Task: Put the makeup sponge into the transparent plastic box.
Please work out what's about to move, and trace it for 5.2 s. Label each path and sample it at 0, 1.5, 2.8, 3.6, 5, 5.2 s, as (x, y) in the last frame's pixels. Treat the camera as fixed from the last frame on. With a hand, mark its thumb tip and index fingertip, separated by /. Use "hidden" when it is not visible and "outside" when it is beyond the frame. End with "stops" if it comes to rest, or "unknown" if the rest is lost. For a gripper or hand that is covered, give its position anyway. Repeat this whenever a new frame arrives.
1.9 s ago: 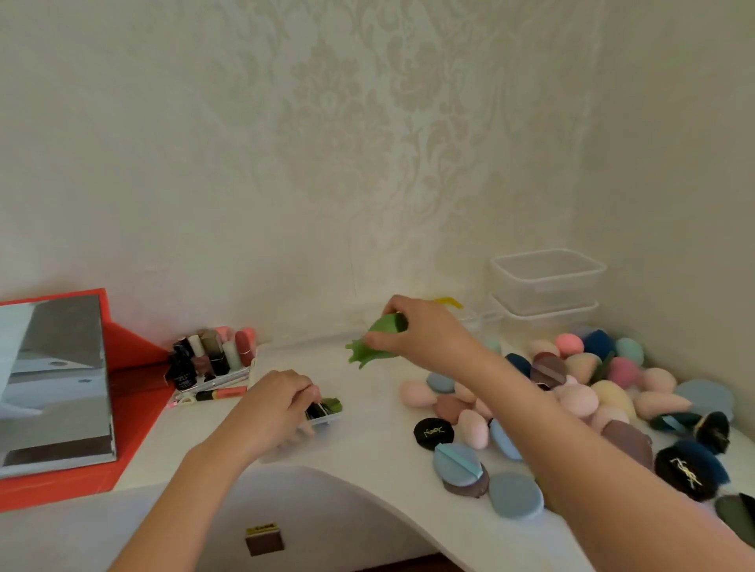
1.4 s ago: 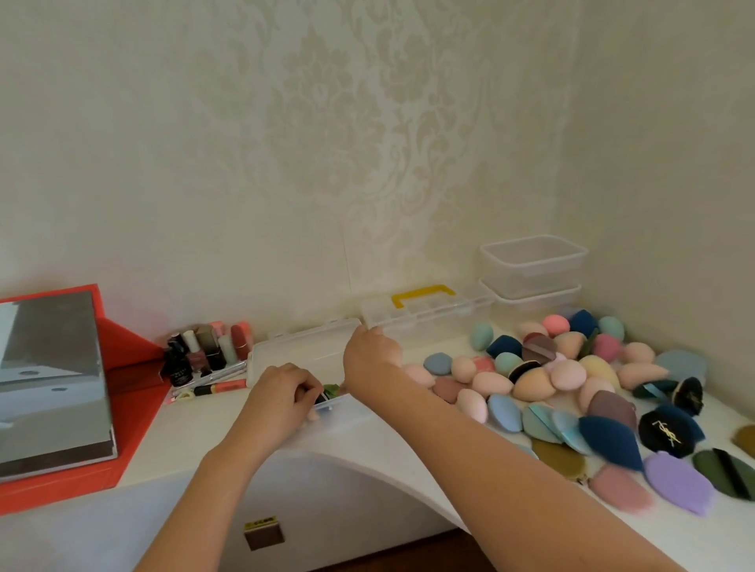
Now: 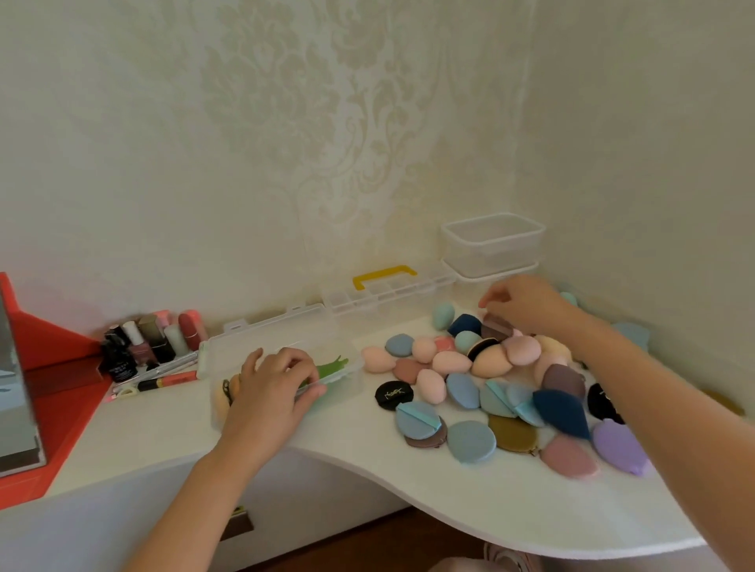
small clear plastic box with hinged lid: (289, 387) (398, 369) (389, 377) (363, 380) (380, 375) (383, 378)
green makeup sponge case: (321, 374) (428, 360) (416, 359) (376, 376) (405, 363) (397, 364)
dark blue makeup sponge: (630, 389) (630, 389) (454, 331) (413, 388) (422, 390) (423, 388)
rose pink makeup sponge: (564, 322) (564, 322) (564, 322) (564, 322) (482, 295) (428, 341)
black powder puff with gold logo: hidden (633, 367) (623, 379) stops
left hand: (322, 388)/(315, 391) (432, 375)/(412, 374) (437, 401)/(432, 362) (405, 393)/(391, 358) (417, 393)/(428, 361) (419, 389)/(434, 350)
right hand: (491, 303)/(479, 309) (647, 377)/(620, 366) (449, 330)/(434, 324) (404, 360)/(401, 367) (482, 310)/(469, 290) (433, 343)/(413, 343)

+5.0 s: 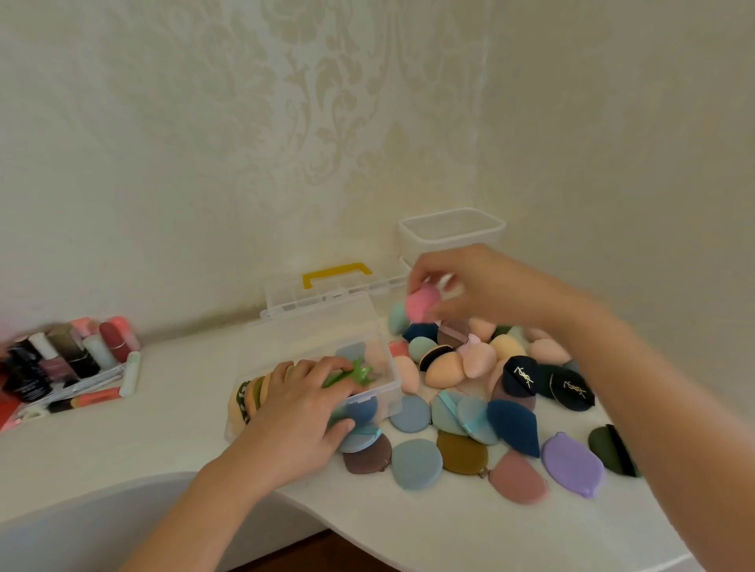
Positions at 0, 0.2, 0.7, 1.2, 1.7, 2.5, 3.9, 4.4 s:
small clear plastic box with hinged lid: (316, 392) (317, 396) (314, 402) (316, 395) (318, 391) (306, 404) (202, 406) (130, 426)
green makeup sponge case: (344, 377) (335, 379) (338, 380) (337, 380) (330, 388) (323, 402) (247, 390) (159, 411)
dark blue makeup sponge: (360, 408) (360, 407) (356, 409) (356, 399) (359, 395) (352, 407) (295, 387) (206, 402)
rose pink makeup sponge: (422, 303) (365, 354) (379, 393) (377, 382) (380, 379) hidden (315, 391) hidden
left hand: (356, 411)/(371, 374) (358, 407)/(376, 362) (361, 403)/(360, 378) (361, 404)/(365, 364) (298, 409)/(228, 350) (282, 445)/(231, 372) (138, 427)/(126, 379) (112, 470)/(68, 407)
right hand: (424, 319)/(410, 297) (373, 356)/(350, 356) (367, 383)/(371, 375) (352, 326)/(361, 321) (346, 320)/(348, 290) (358, 420)/(306, 382) (311, 406)/(289, 347) (220, 425)/(201, 384)

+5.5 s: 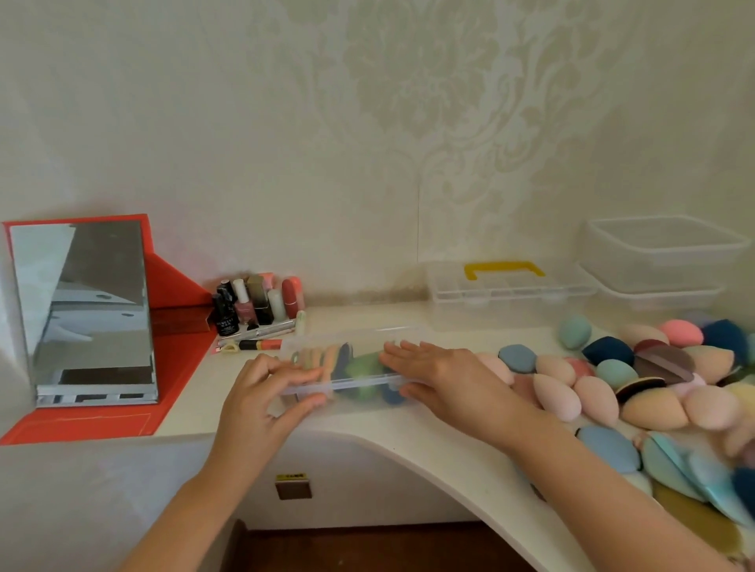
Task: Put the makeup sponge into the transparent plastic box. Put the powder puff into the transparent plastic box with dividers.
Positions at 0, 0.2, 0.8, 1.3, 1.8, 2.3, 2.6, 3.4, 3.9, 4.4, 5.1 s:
small clear plastic box with hinged lid: (354, 373) (354, 370) (365, 356) (371, 325) (370, 303) (375, 304) (369, 304) stops
green makeup sponge case: (366, 373) (366, 371) (379, 352) (376, 328) (376, 304) stops
dark blue makeup sponge: (393, 387) (392, 385) (400, 370) (398, 340) (396, 315) (398, 315) hidden hidden (401, 313) stops
rose pink makeup sponge: hidden hidden hidden (418, 336) (416, 313) (416, 311) hidden hidden (419, 314) stops
clear divided box with yellow handle: (510, 292) (510, 292) (510, 292) (510, 292) (510, 292) (510, 292) (510, 292) (512, 294) (523, 243) (385, 341) (350, 381)
left hand: (321, 393)/(318, 370) (324, 389)/(316, 369) (339, 373)/(331, 352) (338, 339)/(333, 320) (346, 314)/(336, 303) (360, 306)/(355, 290) (446, 296)/(445, 260) (499, 319)/(465, 260) (500, 275)/(482, 200) (344, 375)/(353, 276) (319, 394)/(320, 335)
right hand: (397, 377)/(372, 344) (403, 380)/(379, 355) (414, 381)/(402, 355) (463, 361)/(474, 380) (461, 358)/(472, 372) (481, 330)/(479, 320) (593, 327)/(592, 323) (595, 348)/(595, 331) (605, 351)/(595, 334) (515, 389)/(516, 311) (420, 380)/(425, 388)

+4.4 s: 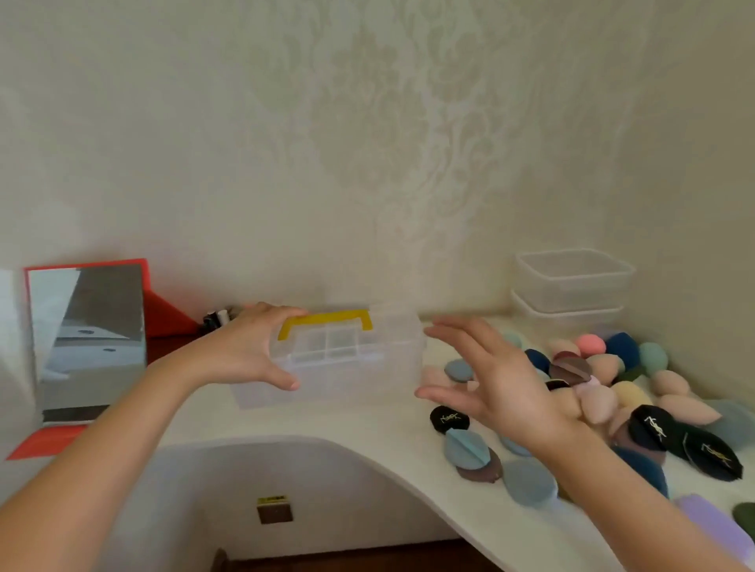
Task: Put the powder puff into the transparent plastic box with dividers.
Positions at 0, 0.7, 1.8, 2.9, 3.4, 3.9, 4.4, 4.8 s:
clear divided box with yellow handle: (334, 357) (306, 393) (307, 389) (334, 399) (332, 404) (346, 424) (373, 428) (382, 428)
round periwinkle blue powder puff: (514, 445) (514, 445) (514, 445) (514, 445) (514, 445) (517, 438) (463, 400) (386, 450)
left hand: (303, 386)/(312, 307) (285, 406)/(288, 357) (283, 350)/(291, 340) (247, 379)/(288, 370) (260, 449)/(263, 409) (320, 492)/(300, 459) (392, 468)/(383, 440) (381, 463)/(363, 411)
right hand: (418, 385)/(426, 329) (367, 390)/(368, 394) (380, 403)/(377, 366) (433, 380)/(410, 370) (491, 402)/(493, 407) (507, 432)/(500, 407) (462, 390)/(468, 391) (391, 432)/(381, 427)

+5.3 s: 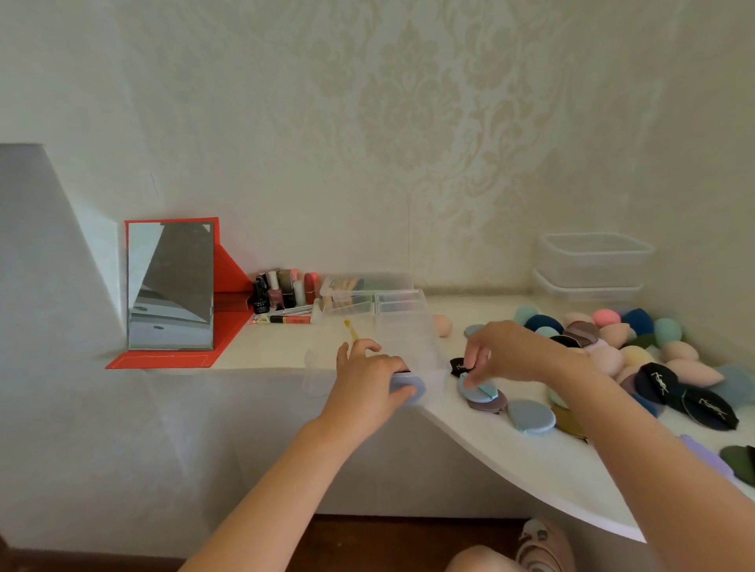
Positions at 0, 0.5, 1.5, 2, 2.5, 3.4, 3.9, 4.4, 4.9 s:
blue powder puff with turquoise ribbon: (477, 388) (472, 387) (410, 375) hidden hidden hidden hidden hidden hidden
round grey-blue powder puff: (531, 415) (531, 415) (531, 415) (531, 415) (536, 421) (435, 342) (423, 354) (413, 367) hidden
right hand: (463, 380)/(467, 369) (466, 406)/(464, 377) (421, 361)/(419, 377) (452, 354)/(442, 353) (545, 439)/(516, 397) (438, 340)/(436, 337) (438, 343)/(430, 344) (426, 350)/(425, 354) (478, 309)/(478, 311)

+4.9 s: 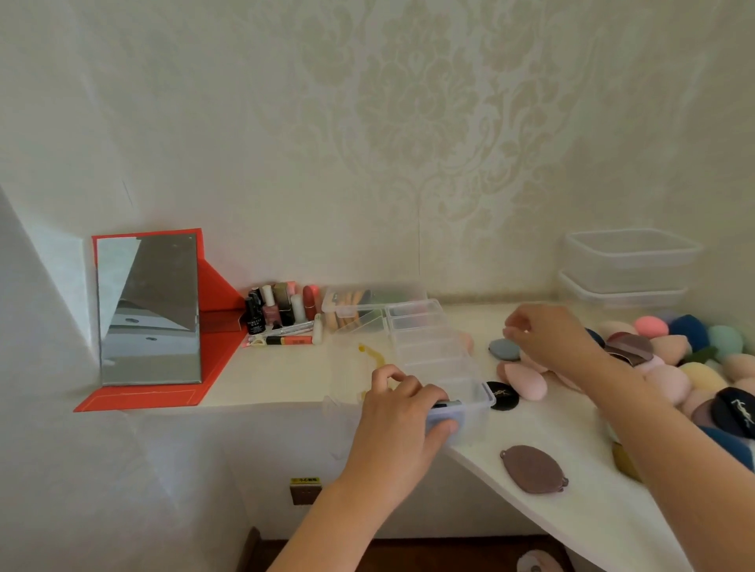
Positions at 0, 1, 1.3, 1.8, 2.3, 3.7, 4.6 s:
clear divided box with yellow handle: (434, 366) (438, 369) (441, 370) (440, 367) (438, 365) (435, 380) (450, 385)
round periwinkle blue powder puff: (445, 419) (441, 421) (442, 424) (440, 425) (445, 423) (435, 431) (467, 452)
small round blue powder puff: (505, 349) (463, 334) (453, 371) (445, 398) (439, 404) hidden hidden
light teal-blue powder puff: (667, 439) (667, 439) (667, 439) (667, 439) (667, 439) (541, 420) (465, 382)
left hand: (459, 414)/(449, 391) (458, 416)/(448, 398) (455, 418)/(442, 398) (456, 421)/(446, 406) (461, 419)/(444, 376) (447, 424)/(440, 406) (484, 449)/(476, 418)
right hand: (509, 325)/(508, 326) (472, 335)/(465, 330) (461, 365)/(453, 361) (448, 382)/(438, 385) (449, 378)/(437, 380) (545, 393)/(547, 417) (466, 364)/(461, 372)

